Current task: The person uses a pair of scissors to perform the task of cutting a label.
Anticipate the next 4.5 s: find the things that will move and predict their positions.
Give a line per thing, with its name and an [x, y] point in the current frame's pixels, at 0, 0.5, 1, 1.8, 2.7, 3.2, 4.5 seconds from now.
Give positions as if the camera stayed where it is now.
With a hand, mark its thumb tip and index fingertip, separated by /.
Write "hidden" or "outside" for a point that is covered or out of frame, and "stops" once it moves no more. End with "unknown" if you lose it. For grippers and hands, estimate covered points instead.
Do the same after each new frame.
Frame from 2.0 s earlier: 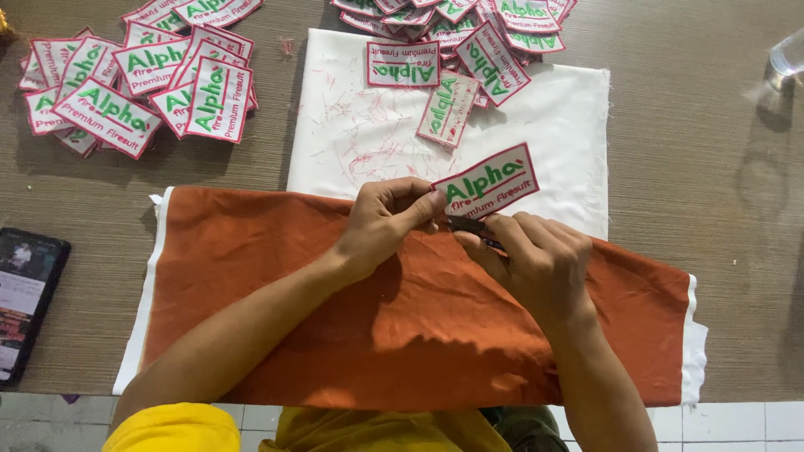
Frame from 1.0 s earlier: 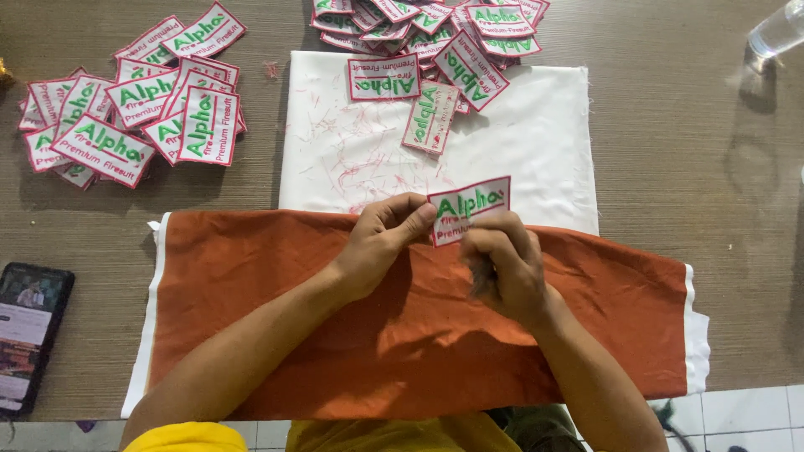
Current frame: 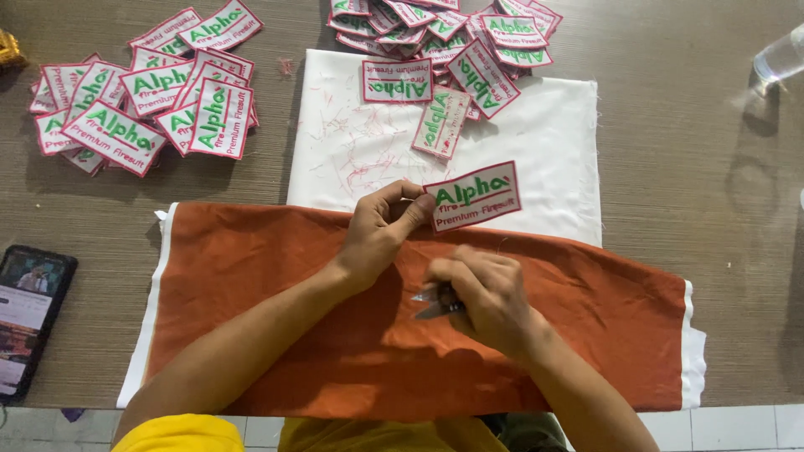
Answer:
embroidered Alpha label with red border: [474, 196] [465, 192] [472, 191] [477, 210] [460, 198] [432, 169] [451, 191]
dark thread snip scissors: [446, 303] [477, 211] [476, 217] [476, 232] [533, 211] [550, 267] [485, 225]
left hand: [433, 196]/[439, 197] [430, 196]/[435, 183] [435, 210]/[439, 186] [434, 213]/[438, 181] [434, 215]/[439, 197] [423, 197]/[419, 180] [445, 216]/[442, 189]
right hand: [442, 303]/[421, 271] [458, 222]/[486, 194] [456, 220]/[480, 203] [462, 233]/[480, 229] [489, 208]/[499, 200] [546, 283]/[515, 293] [460, 225]/[488, 215]

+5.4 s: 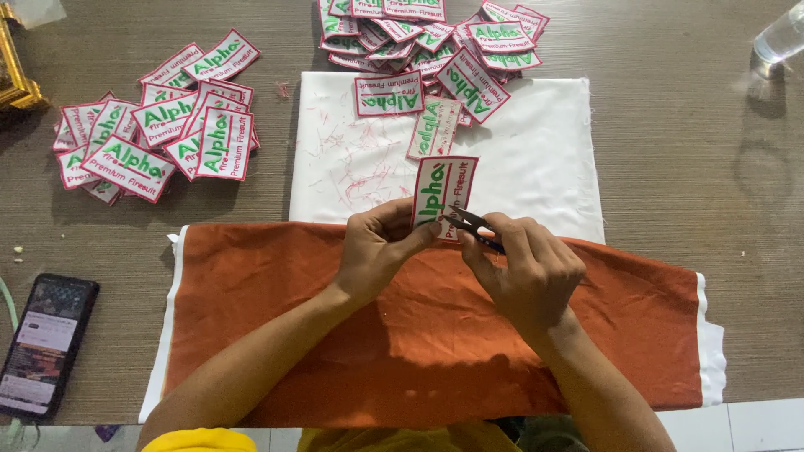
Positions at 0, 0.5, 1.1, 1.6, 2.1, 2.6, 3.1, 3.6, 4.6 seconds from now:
embroidered Alpha label with red border: [443, 198] [446, 203] [452, 208] [460, 240] [448, 241] [453, 236] [459, 245] [453, 254] [458, 270]
dark thread snip scissors: [481, 230] [482, 236] [483, 239] [519, 236] [484, 238] [481, 229] [488, 236] [490, 240] [503, 243]
left hand: [449, 228]/[441, 200] [450, 236]/[447, 200] [444, 241]/[440, 197] [455, 263]/[459, 221] [431, 227]/[436, 210] [435, 221]/[441, 212] [446, 226]/[452, 215] [446, 229]/[450, 220] [450, 246]/[461, 239]
right hand: [464, 228]/[485, 219] [460, 235]/[479, 232] [462, 241]/[482, 228] [485, 224]/[482, 229] [465, 243]/[486, 236] [461, 232]/[488, 228] [468, 229]/[484, 236] [467, 233]/[491, 238] [454, 247]/[463, 227]

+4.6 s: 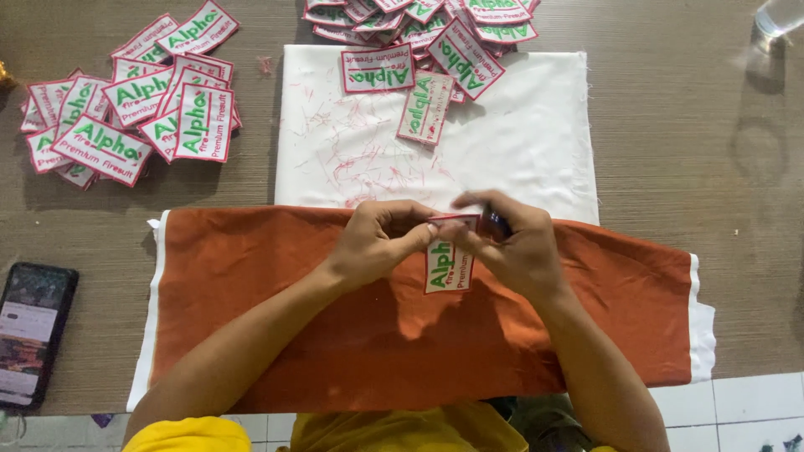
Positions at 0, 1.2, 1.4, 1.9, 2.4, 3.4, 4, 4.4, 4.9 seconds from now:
embroidered Alpha label with red border: [450, 251] [446, 240] [449, 243] [447, 249] [448, 250] [444, 244] [424, 232] [425, 216] [416, 212]
dark thread snip scissors: [495, 223] [471, 212] [467, 219] [465, 220] [473, 216] [473, 210] [468, 221] [479, 232] [482, 236]
left hand: [442, 227]/[452, 219] [437, 212]/[441, 196] [441, 214]/[443, 200] [441, 221]/[445, 206] [442, 221]/[446, 207] [439, 216]/[446, 201] [425, 209]/[428, 207] [420, 222]/[429, 221] [424, 230]/[437, 231]
right hand: [445, 228]/[455, 208] [466, 206]/[457, 231] [460, 213]/[455, 238] [465, 215]/[461, 242] [470, 208]/[466, 238] [471, 197]/[469, 238] [474, 214]/[467, 248] [472, 227]/[473, 257] [463, 229]/[479, 246]

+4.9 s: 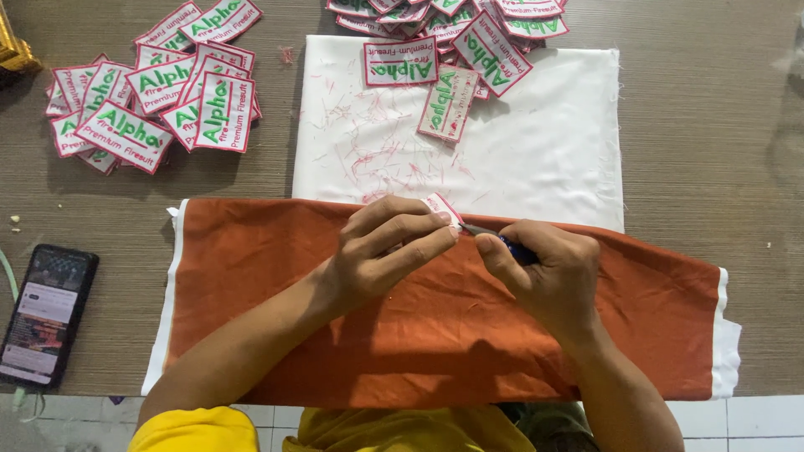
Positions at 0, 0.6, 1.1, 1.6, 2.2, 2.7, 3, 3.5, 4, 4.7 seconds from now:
embroidered Alpha label with red border: [438, 215] [438, 215] [451, 215] [443, 260] [448, 223] [479, 175] [476, 184] [447, 185] [445, 196] [437, 201]
dark thread snip scissors: [502, 241] [500, 237] [514, 220] [505, 224] [496, 233] [521, 193] [523, 204] [501, 213] [504, 200] [489, 206]
left hand: [445, 233]/[458, 235] [441, 234]/[455, 231] [445, 212]/[456, 211] [460, 212]/[466, 205] [417, 165]/[428, 163] [422, 187]/[434, 187] [421, 193]/[438, 178] [439, 200]/[439, 183] [429, 217]/[436, 180] [441, 220]/[445, 201]
right hand: [483, 233]/[498, 250] [484, 229]/[490, 255] [499, 216]/[504, 232] [487, 227]/[509, 225] [467, 227]/[468, 232] [496, 190]/[485, 218] [496, 197]/[493, 222] [482, 212]/[474, 231] [480, 204]/[504, 171] [466, 213]/[498, 190]

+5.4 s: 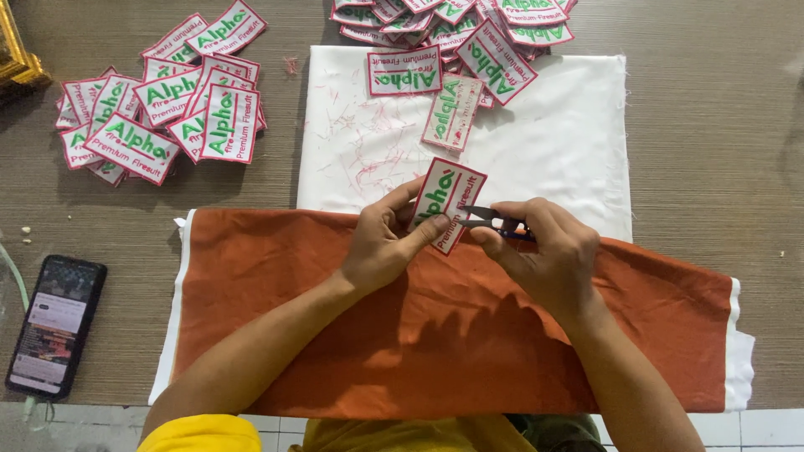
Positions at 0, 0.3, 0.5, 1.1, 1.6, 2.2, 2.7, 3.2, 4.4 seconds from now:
embroidered Alpha label with red border: [446, 206] [449, 207] [452, 211] [462, 232] [451, 239] [443, 229] [447, 233] stops
dark thread snip scissors: [498, 223] [496, 222] [512, 225] [510, 233] [526, 228] [494, 226] stops
left hand: [452, 222]/[451, 176] [451, 224]/[449, 175] [455, 228]/[455, 186] [463, 249]/[468, 230] [463, 241]/[461, 230] [454, 225]/[456, 222] [453, 232]/[455, 231] [449, 238]/[450, 237] [456, 234]/[454, 219]
right hand: [475, 228]/[496, 206] [475, 226]/[497, 209] [483, 221]/[502, 215] [466, 227]/[485, 186] [487, 216]/[499, 195] [480, 227]/[501, 213] [480, 228]/[502, 226] [474, 232]/[503, 228] [470, 230]/[502, 223]

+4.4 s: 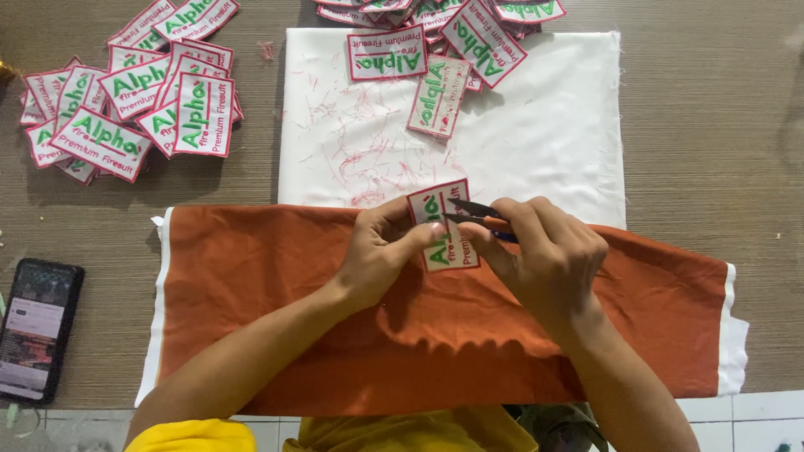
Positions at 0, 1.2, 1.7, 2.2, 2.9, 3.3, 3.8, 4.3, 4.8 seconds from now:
dark thread snip scissors: [486, 220] [492, 224] [503, 237] [498, 220] [489, 218] [490, 225] [497, 221] [492, 220] [498, 228]
left hand: [448, 226]/[446, 210] [454, 228]/[456, 216] [444, 224]/[440, 186] [443, 218]/[436, 199] [454, 227]/[449, 196] [447, 226]/[440, 199] [443, 225]/[438, 199] [442, 227]/[441, 205] [445, 234]/[448, 199]
right hand: [463, 222]/[496, 213] [472, 224]/[498, 222] [476, 232]/[472, 239] [468, 225]/[498, 213] [464, 222]/[494, 212] [467, 222]/[494, 223] [467, 219]/[503, 213] [472, 217]/[502, 215] [477, 228]/[501, 230]

